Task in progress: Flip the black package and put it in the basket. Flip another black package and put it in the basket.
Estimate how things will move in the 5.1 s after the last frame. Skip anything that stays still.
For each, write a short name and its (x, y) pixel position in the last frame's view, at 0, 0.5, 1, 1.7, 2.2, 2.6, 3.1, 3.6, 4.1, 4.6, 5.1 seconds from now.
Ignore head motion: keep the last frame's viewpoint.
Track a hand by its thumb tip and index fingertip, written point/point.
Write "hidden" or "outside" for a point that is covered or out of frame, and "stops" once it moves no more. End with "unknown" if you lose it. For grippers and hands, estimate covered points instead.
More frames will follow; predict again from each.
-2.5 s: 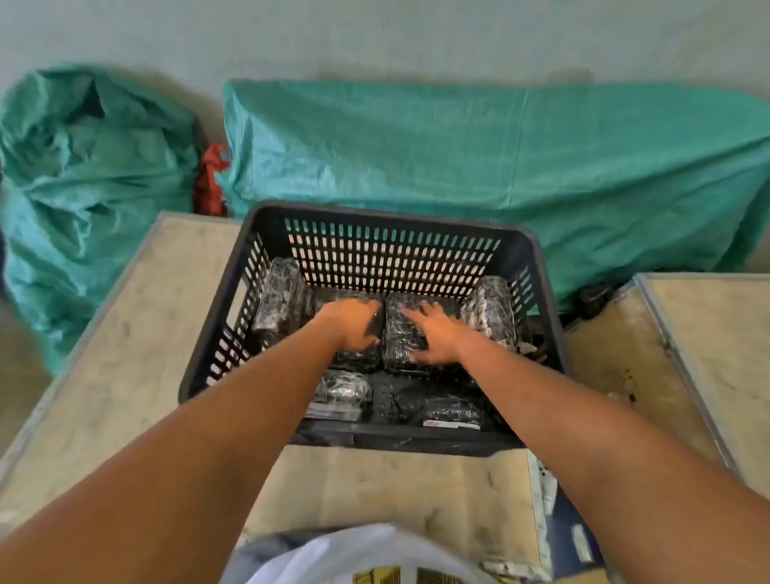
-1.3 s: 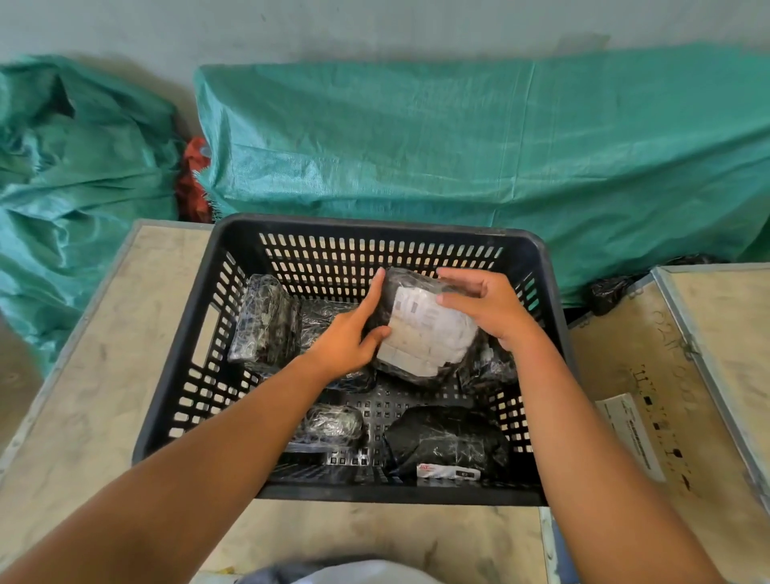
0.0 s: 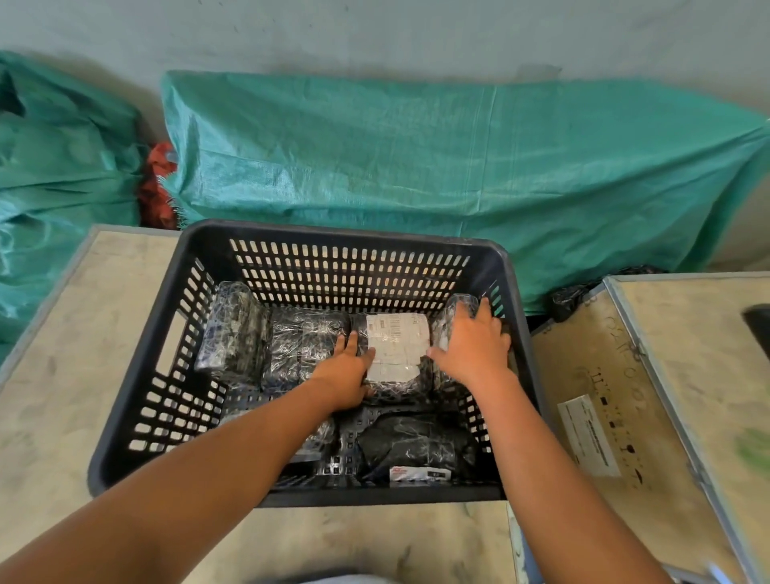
black wrapped package with white label: (455, 337) (443, 342) (450, 331) (415, 287) (405, 321) (400, 337) (398, 339) (405, 357) (405, 357) hidden hidden
large black package with long label: (415, 448) (415, 448) (415, 448) (415, 448) (415, 448) (415, 448) (415, 448) (413, 444) (418, 417) (412, 399) (412, 337)
left hand: (364, 389)/(372, 344) (364, 388)/(372, 341) (434, 408)/(424, 314) (375, 281)/(367, 221) (375, 308)/(386, 275) (382, 341)/(387, 303) (383, 349)/(378, 309) (389, 431)/(394, 413) (385, 444)/(400, 388) (382, 359)/(401, 312) (388, 323)/(370, 260)
right hand: (428, 349)/(463, 302) (419, 340)/(438, 301) (430, 322)/(448, 280) (420, 319)/(445, 254) (413, 364)/(438, 287) (402, 371)/(429, 311) (415, 370)/(426, 320) (437, 464)/(415, 422) (433, 415)/(426, 386) (459, 419)/(462, 368) (438, 344)/(440, 304)

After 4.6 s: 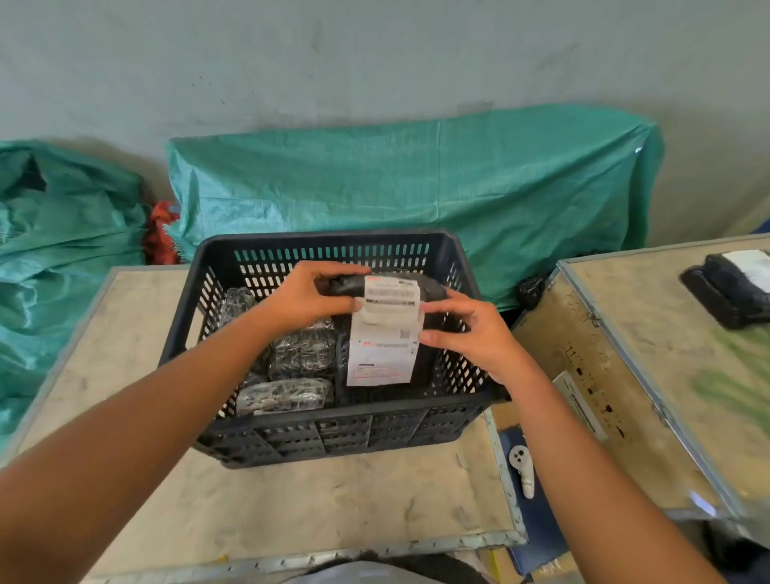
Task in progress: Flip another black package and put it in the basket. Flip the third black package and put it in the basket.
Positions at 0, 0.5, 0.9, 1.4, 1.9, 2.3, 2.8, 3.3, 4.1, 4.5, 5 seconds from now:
large black package with long label: (385, 330) (387, 303) (382, 305) stops
black wrapped package with white label: (303, 349) (303, 349) (303, 349) (303, 349) (303, 349) (296, 340) (283, 320) (307, 281) (301, 329) (307, 334) (289, 349)
left hand: (360, 307)/(370, 270) (366, 295)/(347, 250) (376, 330)/(364, 288) (367, 316)/(361, 287) (220, 307)/(221, 274) (199, 332)/(201, 297) (201, 329)/(198, 298) (275, 288)/(286, 265) (297, 351)/(286, 302) (292, 341)/(292, 325) (276, 299)/(265, 261)
right hand: (421, 337)/(419, 303) (409, 307)/(405, 273) (382, 325)/(400, 284) (384, 318)/(396, 288) (284, 360)/(278, 323) (328, 367)/(283, 337) (292, 321)/(271, 297) (340, 247)/(315, 233) (309, 343)/(316, 302) (328, 361)/(322, 322) (297, 346)/(295, 322)

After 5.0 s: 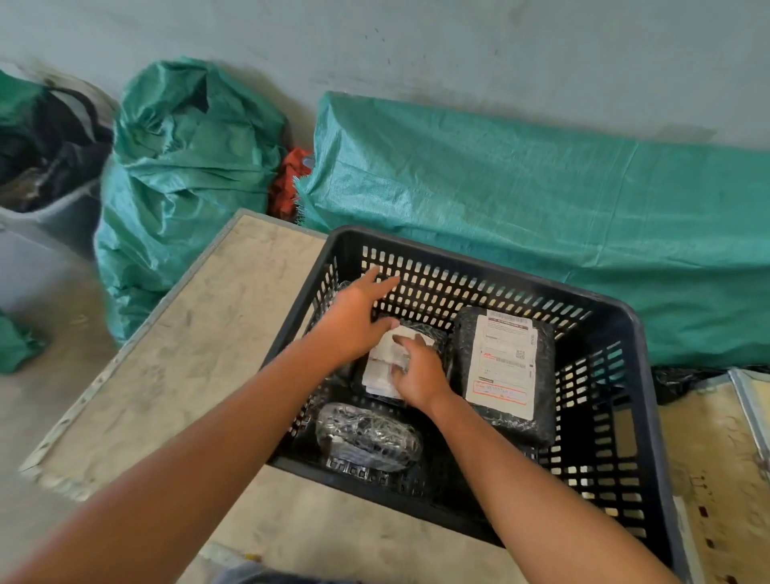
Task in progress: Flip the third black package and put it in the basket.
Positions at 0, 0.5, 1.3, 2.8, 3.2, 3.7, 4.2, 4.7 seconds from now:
black wrapped package with white label: (330, 313) (330, 323) (347, 345) (409, 338) (405, 344) (404, 352) (404, 352) hidden
black wrapped package with white label: (368, 438) (368, 438) (368, 438) (368, 438) (368, 438) (368, 438) (374, 423) (415, 398)
left hand: (395, 322)/(397, 273) (295, 340)/(298, 303) (295, 344)/(296, 311) (393, 378)/(401, 324) (385, 385)/(388, 317) (364, 402)/(382, 371) (337, 427)/(362, 394) (385, 396)/(387, 316)
right hand: (392, 368)/(396, 337) (311, 344)/(333, 306) (360, 344)/(369, 307) (408, 366)/(436, 306) (412, 365)/(430, 334) (433, 411)/(405, 390) (398, 448)/(373, 415) (450, 374)/(436, 353)

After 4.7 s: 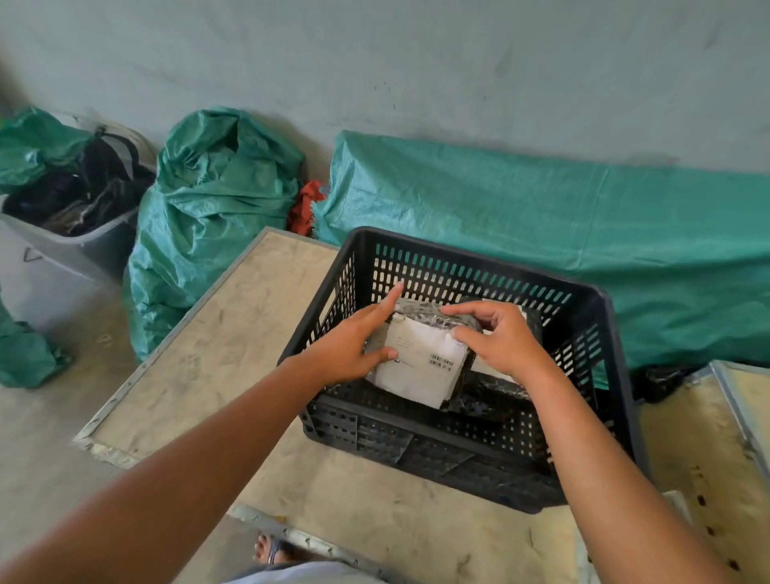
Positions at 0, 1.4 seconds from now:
black wrapped package with white label: (422, 356) (419, 318)
left hand: (397, 352)/(399, 284) (407, 365)/(395, 285)
right hand: (451, 330)/(439, 309) (413, 366)/(442, 305)

